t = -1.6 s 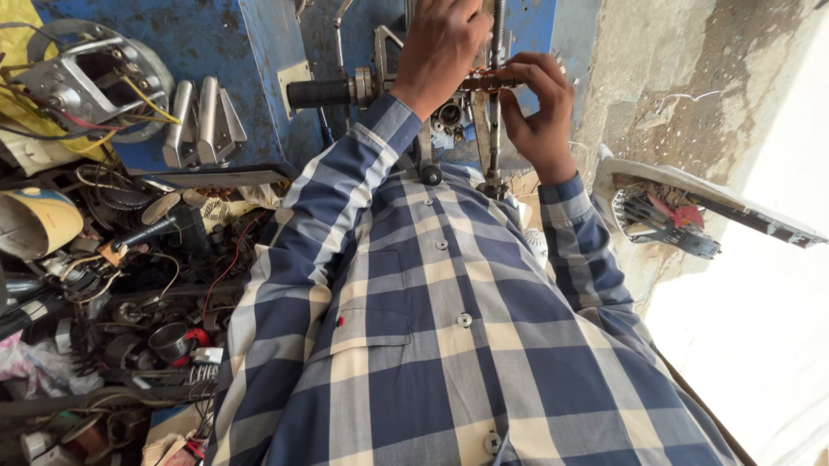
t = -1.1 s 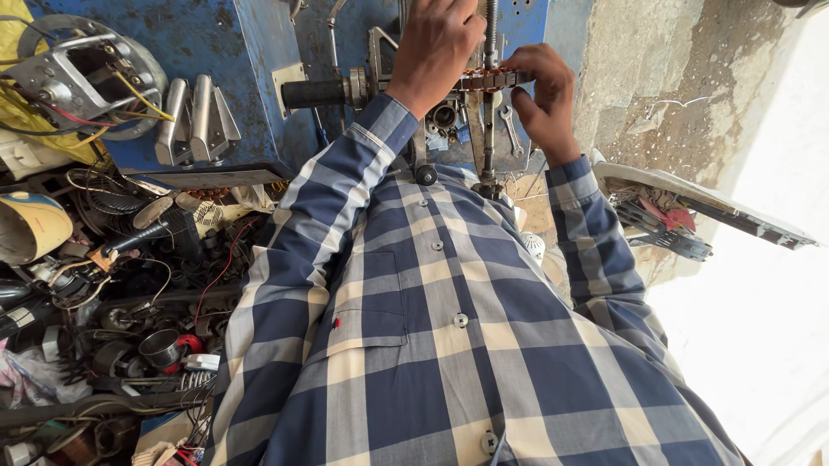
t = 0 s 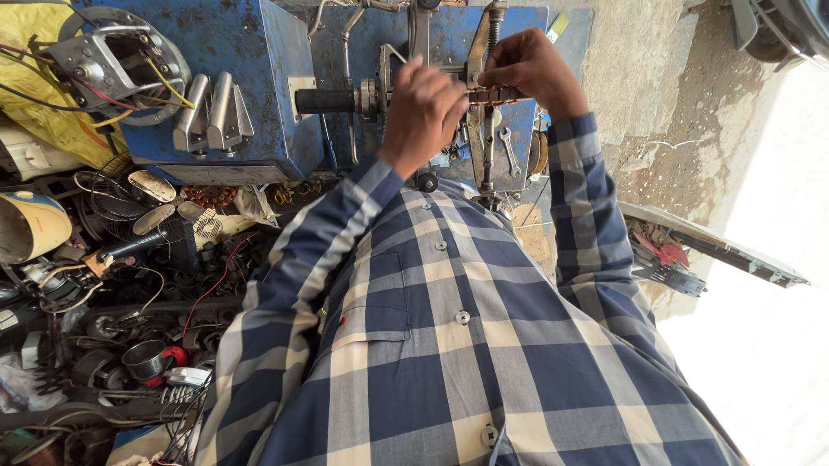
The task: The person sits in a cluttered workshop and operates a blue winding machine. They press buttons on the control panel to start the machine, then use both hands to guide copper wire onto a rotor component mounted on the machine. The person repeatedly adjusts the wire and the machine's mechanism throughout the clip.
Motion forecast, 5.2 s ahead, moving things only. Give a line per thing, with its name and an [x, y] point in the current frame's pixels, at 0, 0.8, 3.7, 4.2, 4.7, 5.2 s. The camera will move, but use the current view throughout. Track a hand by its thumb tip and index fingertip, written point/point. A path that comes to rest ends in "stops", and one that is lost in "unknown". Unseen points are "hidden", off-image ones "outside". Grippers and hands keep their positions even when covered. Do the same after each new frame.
copper-wound rotor: [492, 95] [493, 99] [471, 109] [469, 112] [468, 109] [478, 110]
left hand: [470, 97]/[463, 90] [461, 149]/[455, 155] unknown
right hand: [483, 78]/[489, 76] [478, 143]/[476, 137] [489, 111]/[479, 98] [476, 114]/[469, 101] [502, 53]/[478, 62] [500, 53]/[479, 63]

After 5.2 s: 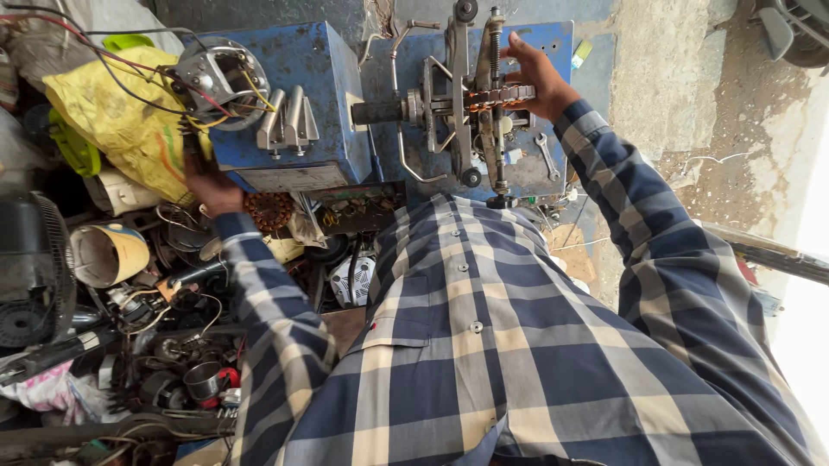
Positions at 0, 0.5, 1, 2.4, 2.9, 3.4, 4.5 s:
left hand: [160, 155]/[160, 143] [215, 205]/[198, 211] [353, 177]/[390, 173] [258, 194]/[260, 189] [198, 142]/[205, 132] [201, 140]/[209, 127] [196, 141]/[192, 139]
right hand: [515, 38]/[498, 56] [504, 47]/[502, 44] [485, 62]/[487, 48] [481, 60]/[484, 48] [477, 63]/[480, 51] stops

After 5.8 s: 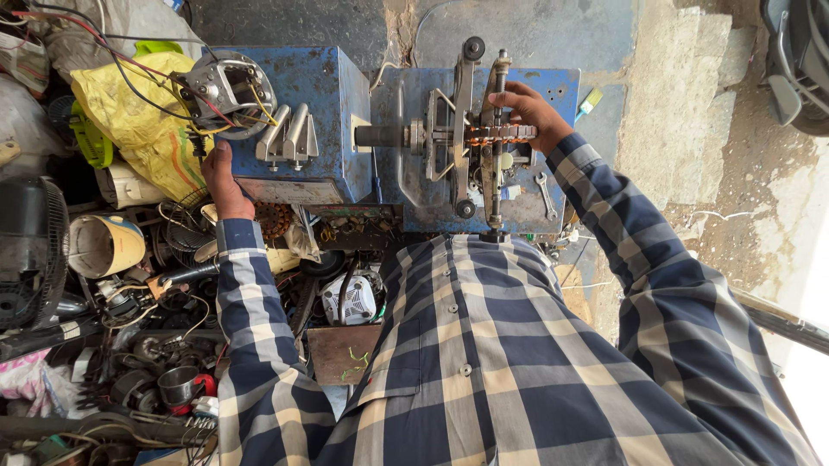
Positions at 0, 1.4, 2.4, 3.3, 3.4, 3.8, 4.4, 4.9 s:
left hand: [223, 149]/[221, 146] [231, 153]/[236, 153] [227, 147]/[225, 142] [223, 149]/[224, 149] [223, 150]/[221, 150] [221, 153]/[227, 163] [224, 154]/[229, 152] [227, 155]/[235, 153]

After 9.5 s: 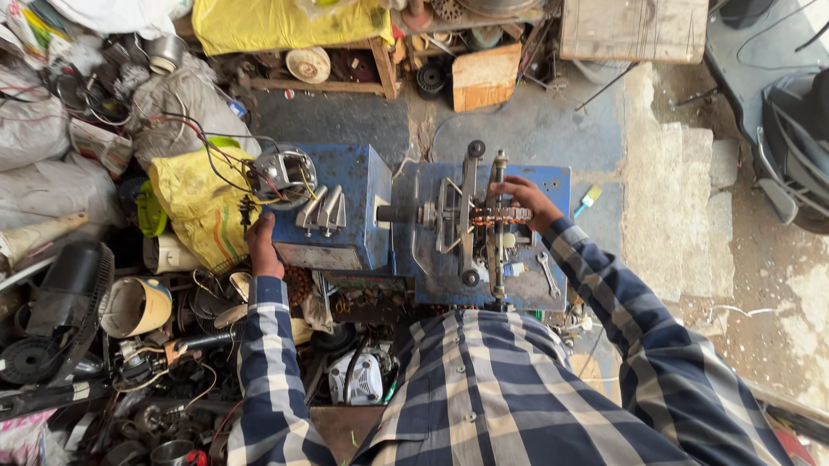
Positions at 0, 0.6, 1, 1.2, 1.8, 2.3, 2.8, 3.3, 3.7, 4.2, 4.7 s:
copper-wound rotor: [499, 215] [500, 216] [500, 219] [501, 220] [501, 220] [501, 218] [504, 223] [511, 223] [521, 216] stops
left hand: [270, 215]/[275, 214] [270, 211]/[278, 213] [268, 214]/[267, 210] [268, 216]/[269, 211] [269, 216]/[273, 211] [266, 216]/[259, 214] [269, 214]/[259, 214] [273, 211]/[274, 203] [315, 233]/[322, 234] [501, 211]/[495, 210] [523, 196]/[509, 194]
right hand: [498, 187]/[498, 181] [497, 188]/[498, 180] [498, 189]/[501, 181] [498, 190]/[502, 183] [497, 191]/[500, 184] [498, 189]/[498, 181] [507, 194]/[510, 191] [492, 233]/[531, 205] [535, 228]/[555, 202] [537, 226]/[544, 213] [533, 218]/[532, 212]

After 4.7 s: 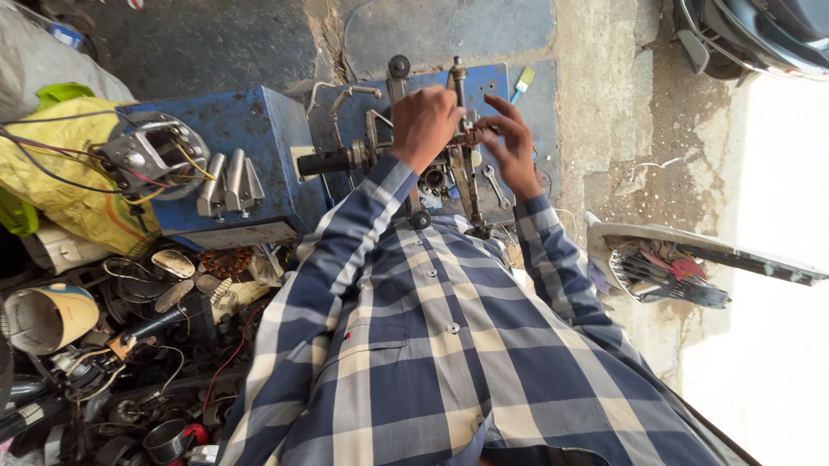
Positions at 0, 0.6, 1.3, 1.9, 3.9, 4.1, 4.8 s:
copper-wound rotor: [471, 137] [470, 133] [472, 123] [472, 123] [454, 142] stops
left hand: [466, 111]/[450, 110] [468, 156]/[473, 142] [453, 146]/[447, 145] [455, 92]/[443, 84] [460, 85]/[451, 74] [303, 239]/[299, 211] [171, 232]/[170, 238]
right hand: [482, 136]/[479, 126] [484, 118]/[476, 123] [473, 153]/[471, 143] [501, 124]/[496, 121] [475, 95]/[461, 94] [475, 75]/[453, 93] [462, 91]/[454, 93]

